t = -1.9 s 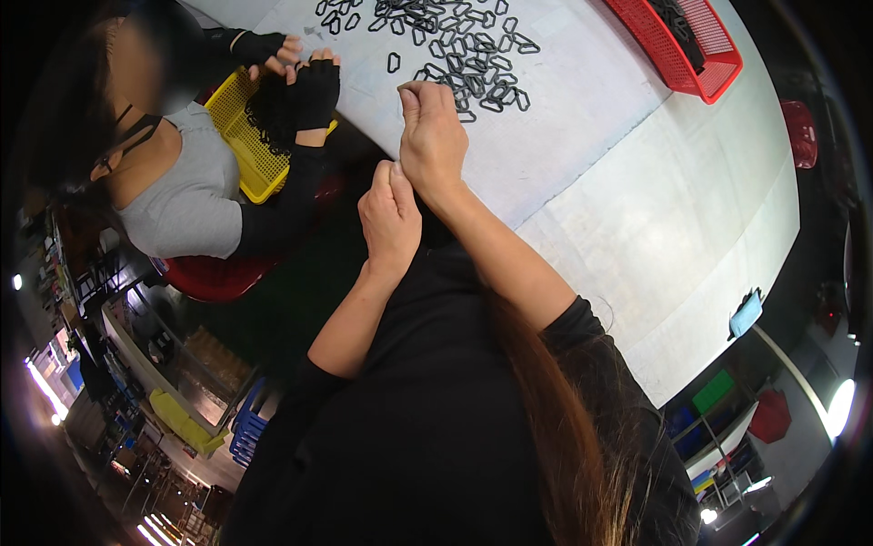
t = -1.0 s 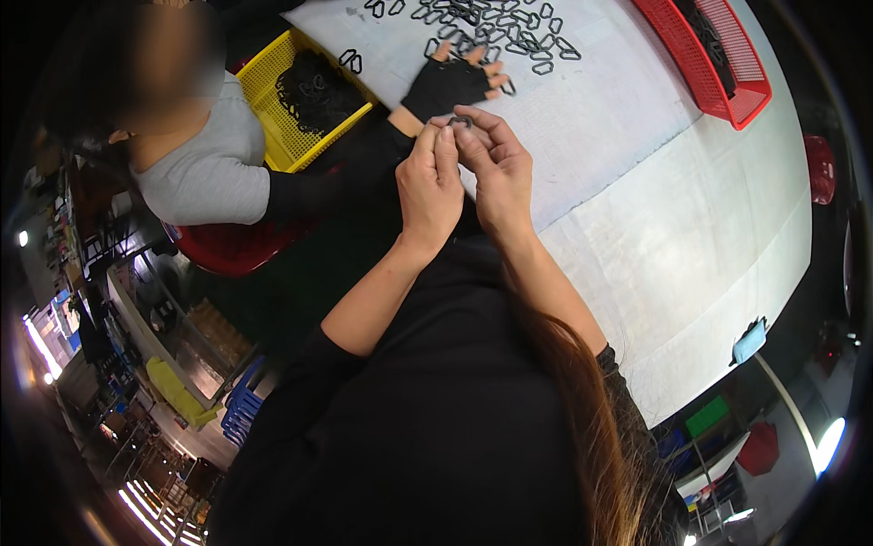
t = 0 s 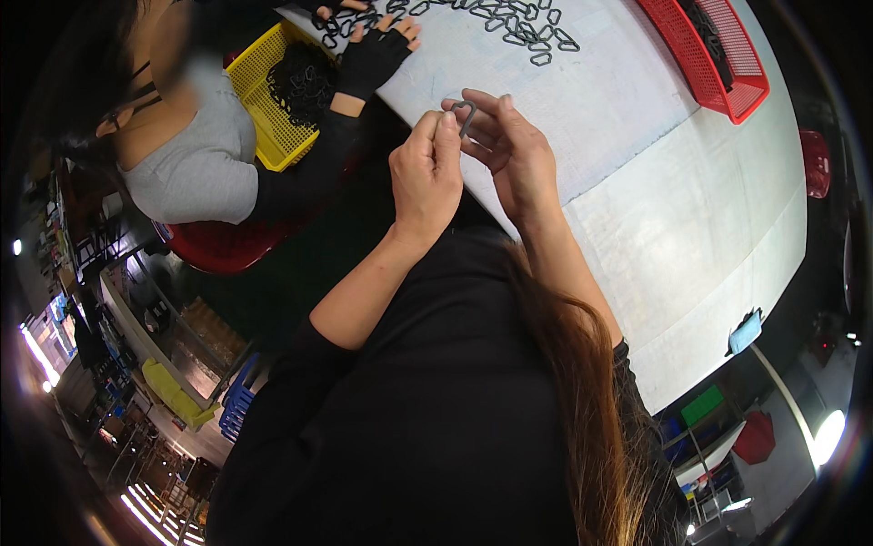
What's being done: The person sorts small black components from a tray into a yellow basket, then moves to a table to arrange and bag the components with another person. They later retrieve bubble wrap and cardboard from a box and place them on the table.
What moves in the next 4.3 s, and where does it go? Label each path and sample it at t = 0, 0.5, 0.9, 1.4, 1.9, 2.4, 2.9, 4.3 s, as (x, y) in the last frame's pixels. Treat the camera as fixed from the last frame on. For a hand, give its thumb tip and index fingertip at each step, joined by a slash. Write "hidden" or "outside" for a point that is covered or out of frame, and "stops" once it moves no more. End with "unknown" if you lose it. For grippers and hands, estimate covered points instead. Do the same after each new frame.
small black plastic ring: (462, 117) (453, 121) (462, 124) (462, 115) (448, 104) (444, 96) (480, 99) hidden
left hand: (453, 119)/(459, 130) (456, 130)/(454, 117) (462, 134)/(460, 123) (456, 123)/(460, 122) (435, 114)/(462, 125) (458, 86)/(484, 103) (439, 79)/(467, 96) (384, 230)/(387, 217)
right hand: (504, 99)/(468, 97) (461, 99)/(440, 98) (483, 96)/(446, 95) (475, 113)/(462, 97) (456, 113)/(440, 117) (458, 112)/(443, 117) (486, 98)/(481, 109) (525, 91)/(522, 92)

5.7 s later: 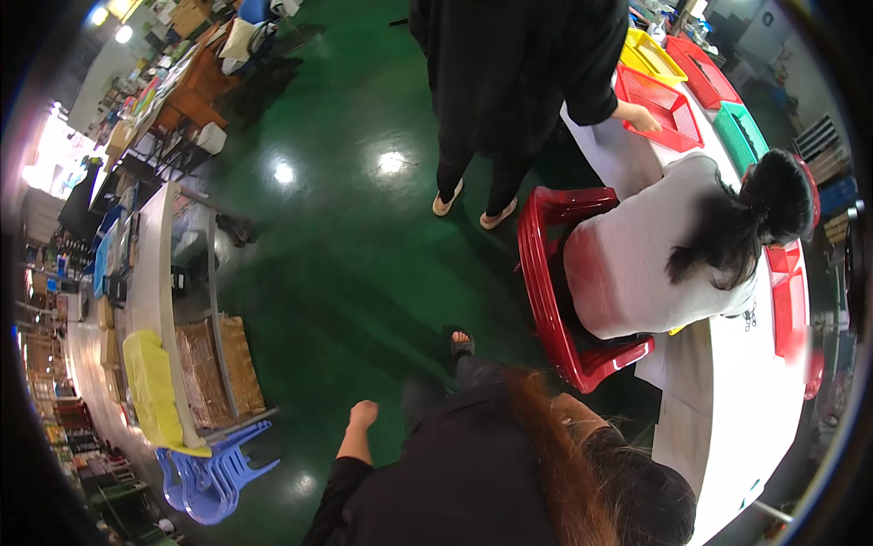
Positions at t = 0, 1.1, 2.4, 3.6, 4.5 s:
clear plastic bag with yellow label: hidden hidden hidden (483, 76) (487, 28)
left hand: (373, 406)/(374, 407) outside/(244, 2) outside (459, 25)/(483, 34) (470, 13)/(479, 20)
right hand: (549, 412)/(550, 415) (432, 212)/(434, 222) (519, 9)/(535, 28) (480, 69)/(487, 69) (491, 49)/(490, 49)

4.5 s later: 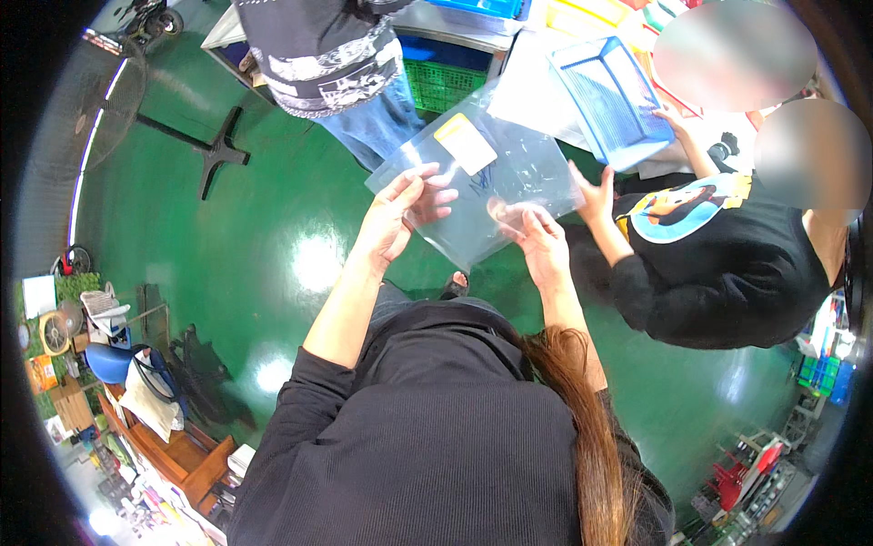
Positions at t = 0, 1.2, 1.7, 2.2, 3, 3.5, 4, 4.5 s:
clear plastic bag with yellow label: (475, 177) (265, 201) (230, 201) (203, 77) (253, 14) (272, 9) (258, 3) (251, 4)
left hand: (418, 178)/(434, 170) (244, 233)/(248, 219) (228, 196)/(241, 198) (199, 80)/(204, 81) outside outside outside outside
right hand: (530, 214)/(516, 207) (291, 216)/(298, 213) (237, 212)/(234, 204) (203, 84)/(219, 76) (264, 5)/outside outside/(285, 3) outside outside

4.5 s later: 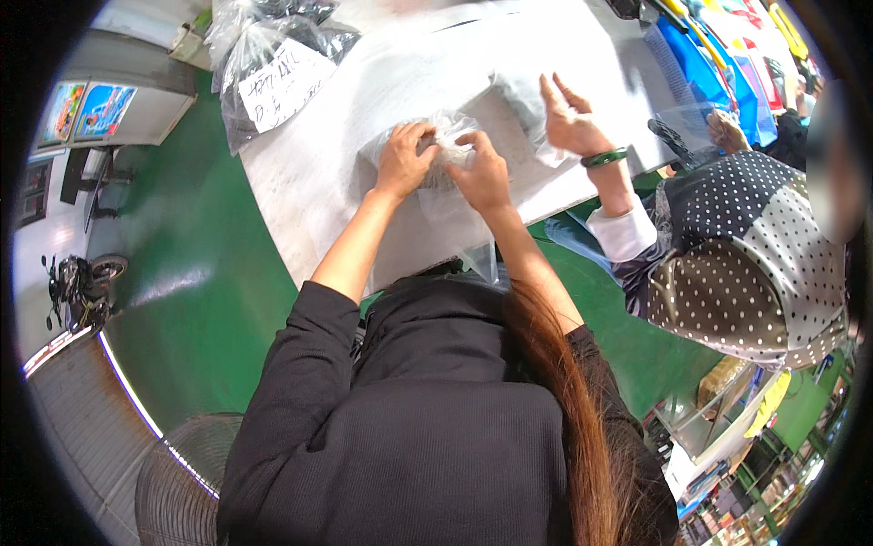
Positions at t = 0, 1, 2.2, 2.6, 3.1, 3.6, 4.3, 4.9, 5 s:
clear plastic bag with yellow label: (464, 225) (507, 216) (459, 212) (446, 203) (434, 192) (424, 192) (432, 207) (466, 223) (472, 216)
tied clear bag of dark components: (430, 150) (445, 148) (455, 133) (453, 127) (459, 126) (450, 126) (449, 131) (459, 149) (459, 143)
left hand: (437, 148)/(432, 134) (438, 113)/(429, 106) (426, 83)/(415, 90) (426, 81)/(420, 88) (432, 77)/(413, 85) (426, 82)/(406, 91) (421, 82)/(411, 86) (437, 108)/(428, 105) (437, 109)/(429, 105)
right hand: (449, 160)/(463, 147) (513, 158)/(507, 137) (461, 164)/(456, 158) (453, 141)/(449, 147) (454, 130)/(453, 140) (447, 127)/(446, 141) (447, 150)/(451, 152) (492, 170)/(500, 177) (501, 175)/(508, 179)

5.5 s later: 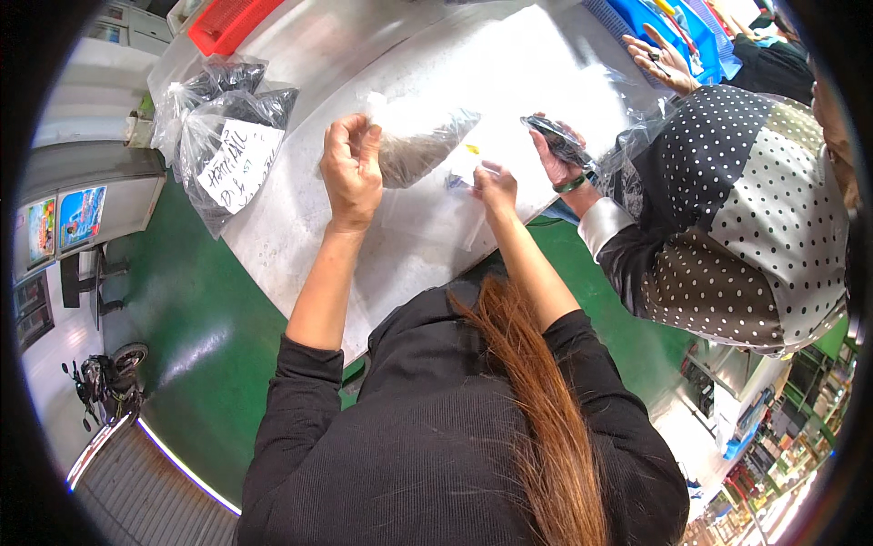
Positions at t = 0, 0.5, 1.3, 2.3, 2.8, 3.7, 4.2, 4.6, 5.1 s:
clear plastic bag with yellow label: (439, 198) (448, 215) (434, 210) (435, 213) (434, 211) (452, 226) (529, 252) (541, 266) (547, 258)
tied clear bag of dark components: (416, 147) (428, 168) (414, 152) (421, 159) (425, 159) (442, 164) (524, 179) (558, 187) (569, 182)
left hand: (378, 127)/(366, 124) (399, 163)/(384, 155) (378, 118)/(372, 120) (382, 146)/(371, 134) (381, 155)/(368, 140) (403, 164)/(381, 140) (481, 174)/(461, 149) (511, 185)/(494, 159) (535, 168)/(510, 138)
right hand: (477, 168)/(481, 163) (467, 187)/(468, 189) (470, 183)/(469, 191) (468, 182)/(467, 193) (463, 178)/(463, 188) (479, 183)/(479, 191) (528, 168)/(513, 183) (539, 186)/(524, 208) (526, 193)/(509, 213)

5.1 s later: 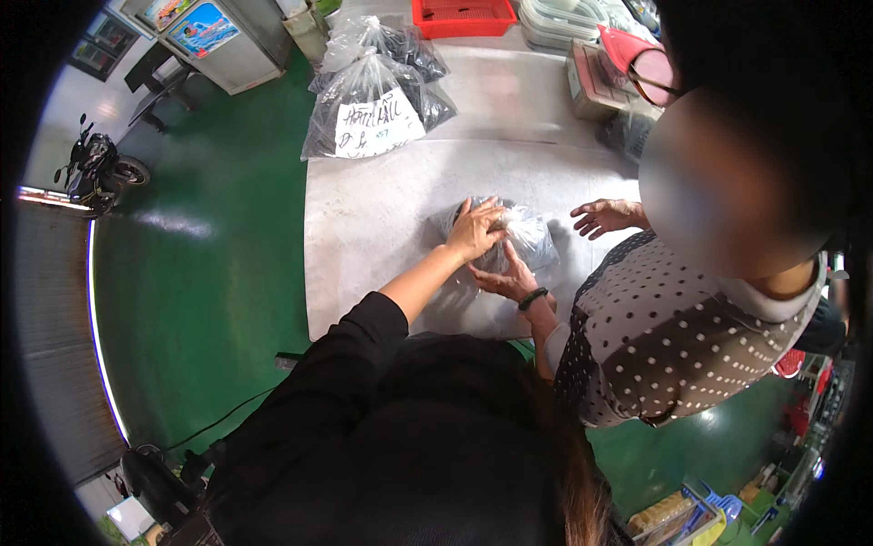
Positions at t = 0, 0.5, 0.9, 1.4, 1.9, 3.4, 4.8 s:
clear plastic bag with yellow label: (484, 306) (475, 307) (481, 310) (506, 313) (504, 314) (508, 317) (515, 297)
tied clear bag of dark components: (511, 236) (510, 231) (526, 220) (547, 206) stops
left hand: (506, 234)/(504, 212) (501, 222)/(492, 200) (489, 191)/(483, 170) (454, 232)/(441, 206) (464, 242)/(454, 215) (460, 245)/(450, 218) (453, 249)/(447, 229)
right hand: (498, 258)/(478, 259) (487, 275)/(472, 263) (503, 265)/(494, 256) (546, 236)/(522, 229) (554, 238)/(528, 234) (547, 240)/(536, 219) (524, 311)/(521, 315)

